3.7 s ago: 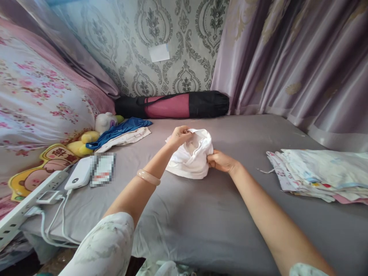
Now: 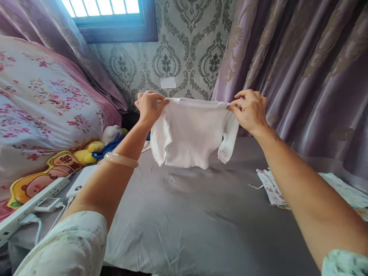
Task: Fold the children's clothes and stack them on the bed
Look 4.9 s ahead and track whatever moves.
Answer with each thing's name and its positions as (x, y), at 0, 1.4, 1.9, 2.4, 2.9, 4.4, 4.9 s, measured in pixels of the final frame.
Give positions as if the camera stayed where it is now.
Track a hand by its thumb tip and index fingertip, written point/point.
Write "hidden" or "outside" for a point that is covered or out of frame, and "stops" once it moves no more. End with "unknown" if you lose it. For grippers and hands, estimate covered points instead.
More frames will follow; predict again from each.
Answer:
white long-sleeved child's shirt: (194, 132) (199, 143) (206, 134) (201, 138) (199, 140) (193, 194) (192, 182)
right hand: (227, 105)/(229, 107) (224, 122)/(226, 125) (225, 122)/(225, 123) (225, 112)/(227, 115) (226, 114)/(226, 118) (210, 156)/(211, 157) (208, 151)/(209, 152)

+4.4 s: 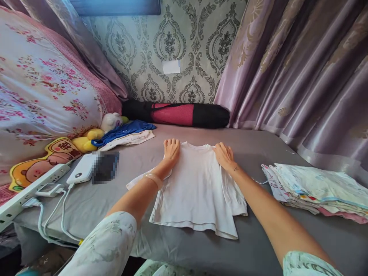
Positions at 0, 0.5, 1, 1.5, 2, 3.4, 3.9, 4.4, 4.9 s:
white long-sleeved child's shirt: (194, 186) (194, 175) (194, 171) (194, 170) (192, 171) (193, 166) stops
left hand: (176, 147)/(178, 146) (176, 139)/(177, 140) (179, 136)/(178, 137) (182, 137)/(182, 136) (192, 144)/(187, 139) (190, 144)/(188, 142) stops
right hand: (214, 148)/(215, 149) (211, 143)/(212, 144) (210, 141)/(212, 141) (210, 140)/(209, 139) (199, 145)/(202, 140) (246, 158)/(242, 158) (255, 159)/(252, 159) (260, 158)/(256, 157) (214, 147)/(216, 143)

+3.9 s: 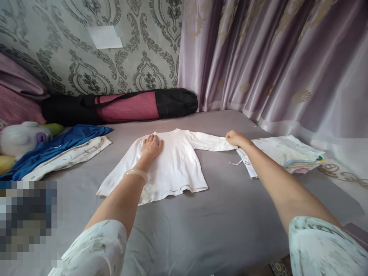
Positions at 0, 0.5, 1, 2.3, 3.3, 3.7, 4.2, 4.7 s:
left hand: (161, 141)/(158, 139) (162, 141)/(158, 138) (161, 141)/(158, 138) (166, 142)/(162, 138) (150, 151)/(147, 144) (108, 179)/(104, 178) (114, 180)/(109, 181) (80, 157)/(81, 159)
right hand: (228, 140)/(226, 140) (232, 138)/(228, 138) (188, 138)/(189, 133) (192, 139)/(192, 132) (173, 136)/(177, 130) (163, 139)/(163, 133) (144, 144)/(145, 139) (140, 144)/(145, 138)

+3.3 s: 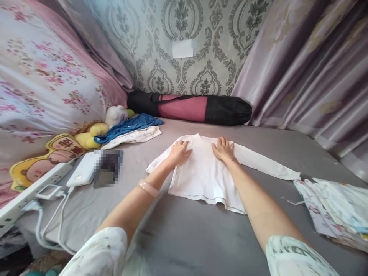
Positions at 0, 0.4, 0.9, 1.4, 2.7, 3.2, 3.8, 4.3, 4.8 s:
left hand: (191, 151)/(189, 144) (155, 162)/(152, 160) (159, 166)/(155, 164) (143, 139)/(143, 140) (184, 143)/(184, 139) (156, 144)/(155, 139) (156, 144)/(153, 142) (172, 168)/(166, 172) (177, 183)/(171, 185)
right hand: (214, 143)/(219, 138) (204, 144)/(205, 138) (186, 143)/(187, 138) (184, 142)/(188, 138) (183, 145)/(186, 138) (180, 144)/(187, 138) (210, 149)/(207, 144) (237, 192)/(245, 204) (237, 198)/(241, 203)

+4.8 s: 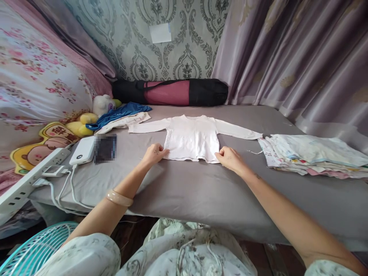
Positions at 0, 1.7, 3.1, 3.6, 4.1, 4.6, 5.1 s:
left hand: (168, 151)/(164, 154) (168, 137)/(172, 136) (183, 139)/(182, 132) (177, 153)/(177, 142) (178, 143)/(175, 147) (201, 139)/(202, 136) (202, 138)/(201, 134)
right hand: (216, 154)/(219, 157) (218, 135)/(220, 133) (200, 136)/(202, 130) (199, 157)/(198, 147) (216, 161)/(210, 163) (257, 134)/(255, 134) (258, 134)/(256, 133)

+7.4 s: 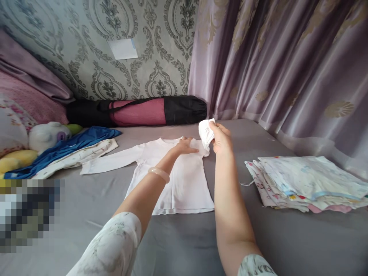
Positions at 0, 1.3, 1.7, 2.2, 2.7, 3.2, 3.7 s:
left hand: (198, 151)/(192, 139) (164, 151)/(168, 146) (157, 147)/(161, 141) (156, 153)/(160, 145) (155, 154)/(159, 146) (161, 154)/(163, 149) (160, 153)/(160, 149)

